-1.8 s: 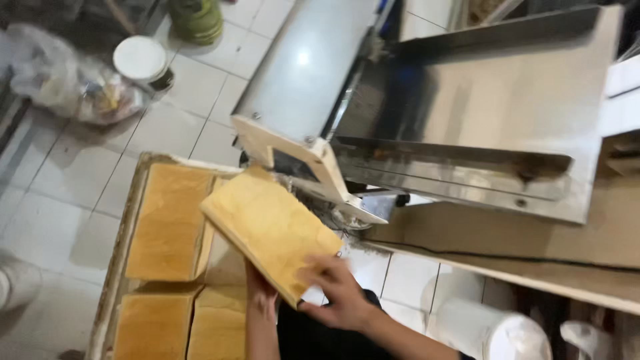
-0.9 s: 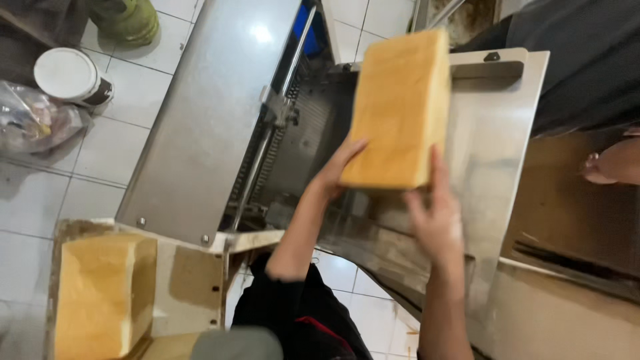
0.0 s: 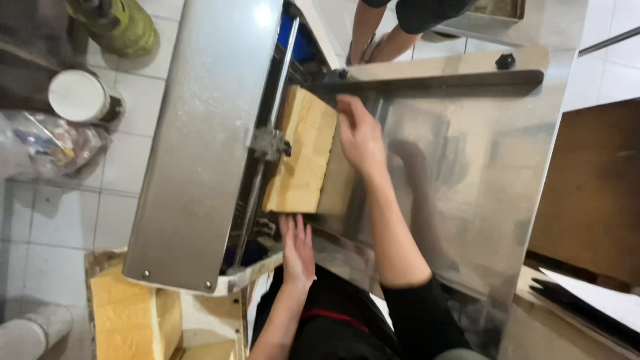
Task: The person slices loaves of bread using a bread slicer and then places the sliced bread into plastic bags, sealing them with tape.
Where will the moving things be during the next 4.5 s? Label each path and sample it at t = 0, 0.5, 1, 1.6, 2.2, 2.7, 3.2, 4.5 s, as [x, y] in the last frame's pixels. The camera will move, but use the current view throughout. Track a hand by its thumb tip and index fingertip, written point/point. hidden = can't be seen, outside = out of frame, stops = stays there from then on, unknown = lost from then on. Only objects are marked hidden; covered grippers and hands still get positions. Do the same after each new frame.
golden bread loaf: [302, 150] [298, 137] [299, 150] [284, 165] [299, 152] stops
left hand: [290, 226]/[284, 220] [291, 202]/[298, 185] [250, 200]/[194, 158] [238, 197]/[191, 159] [232, 209]/[180, 173] [223, 225]/[169, 185] [225, 225]/[172, 182] outside
right hand: [342, 122]/[338, 103] [316, 90]/[315, 87] [307, 101]/[307, 104] [339, 136]/[342, 128] [423, 41]/[407, 35] [445, 44]/[430, 34] [437, 42]/[420, 35] outside

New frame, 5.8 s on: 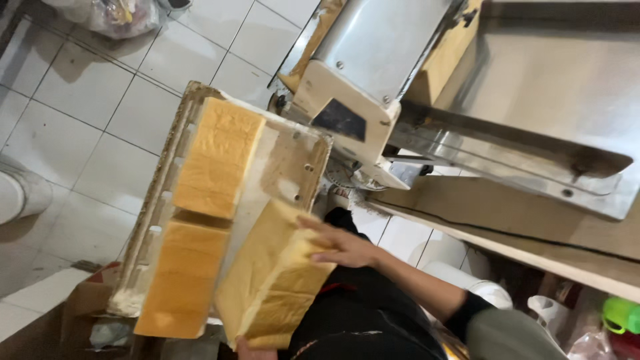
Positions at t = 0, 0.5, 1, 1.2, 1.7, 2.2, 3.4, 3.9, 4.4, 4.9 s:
golden bread loaf: [275, 275] [612, 12] [492, 37] [492, 40] [485, 42] [495, 37] [480, 56] stops
golden bread loaf: [182, 278] [182, 278] [182, 278] [182, 278] [182, 278] [182, 278] [187, 274] [236, 292] outside [575, 39]
right hand: [312, 265]/[294, 234] outside [527, 4]/[538, 15] [532, 7]/[542, 18] [528, 8]/[530, 13] [539, 1]/[537, 12] [229, 226]/[221, 212] [280, 265]/[276, 237] outside outside

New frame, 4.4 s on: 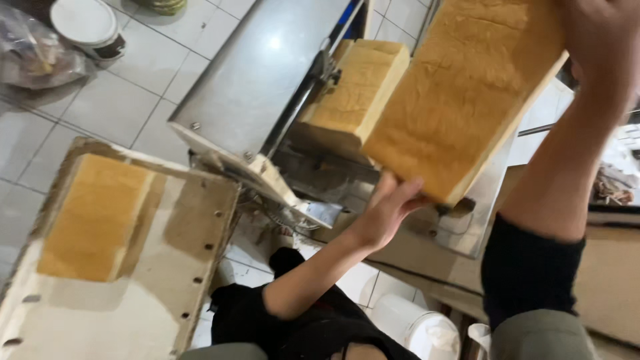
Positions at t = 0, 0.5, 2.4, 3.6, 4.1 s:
golden bread loaf: [468, 95] [414, 97] [415, 102] stops
golden bread loaf: [98, 217] [98, 217] [531, 107] [485, 121] [472, 126]
left hand: [416, 188]/[416, 161] [411, 149]/[381, 158] [466, 186]/[494, 184] [429, 191]/[399, 168] [410, 193]/[397, 170]
right hand: outside [448, 49]/[465, 55] [639, 48]/outside [541, 74]/[541, 69] [571, 76]/[576, 58]

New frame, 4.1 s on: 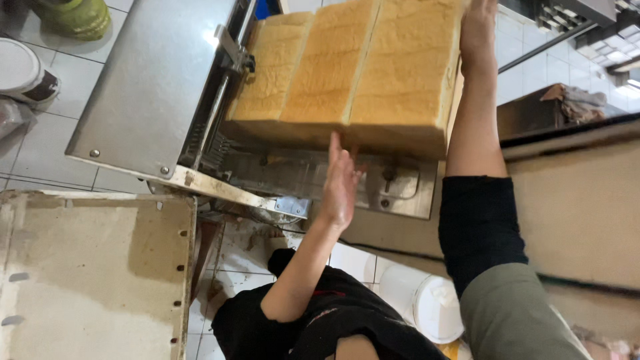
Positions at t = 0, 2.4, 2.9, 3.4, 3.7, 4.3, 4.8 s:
left hand: [344, 160]/[334, 139] outside outside outside outside outside outside

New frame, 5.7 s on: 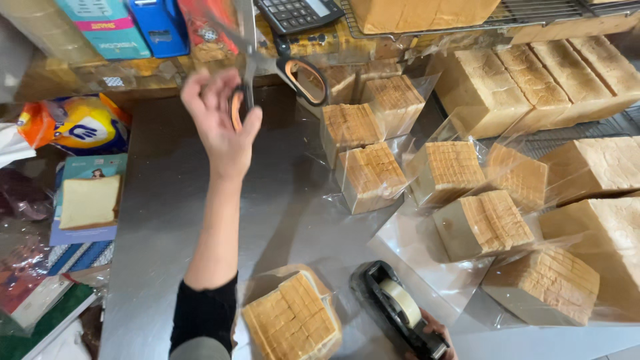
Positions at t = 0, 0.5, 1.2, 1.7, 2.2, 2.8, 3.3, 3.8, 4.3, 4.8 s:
sliced bread in clear plastic bag: [291, 318] [291, 318] [302, 333] [291, 335] [301, 353] [310, 349] [309, 356] [306, 343] outside [306, 359]
black tape dispenser: [398, 308] [380, 289] [370, 277] stops
right hand: [414, 349]/[419, 328] [399, 335]/[421, 312] [349, 339]/[339, 313] outside/[266, 322] [316, 327]/[316, 283] [402, 291]/[405, 284] [429, 304]/[433, 306] [340, 332]/[343, 322] outside/[309, 347] [376, 311]/[381, 303]

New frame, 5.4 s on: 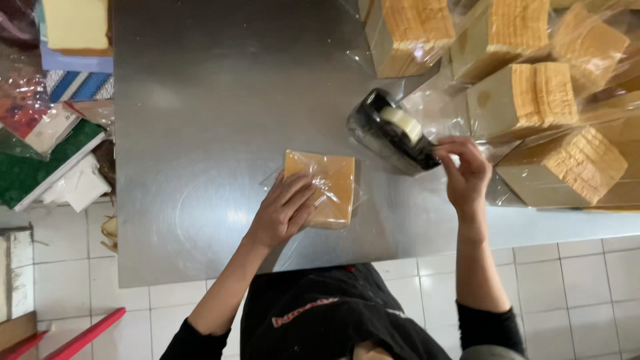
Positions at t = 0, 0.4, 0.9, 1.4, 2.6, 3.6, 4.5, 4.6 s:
sliced bread in clear plastic bag: [320, 188] [318, 189] [298, 191] [306, 200] [313, 195] [296, 30] stops
sliced bread in clear plastic bag: [408, 35] [408, 35] [408, 35] [408, 35] [408, 35] [378, 41] [313, 199] [314, 186]
left hand: [317, 216]/[318, 192] [305, 212]/[316, 194] [232, 177]/[267, 160] [309, 260]/[310, 192] [273, 207]/[262, 174] [287, 105]/[298, 82] [269, 188]/[274, 167] [267, 195]/[272, 171]
right hand: [438, 161]/[436, 162] [318, 166]/[328, 146] [307, 267]/[311, 238] [336, 200]/[348, 181] [336, 161]/[344, 151] outside [342, 192]/[327, 166] [345, 199]/[343, 180]

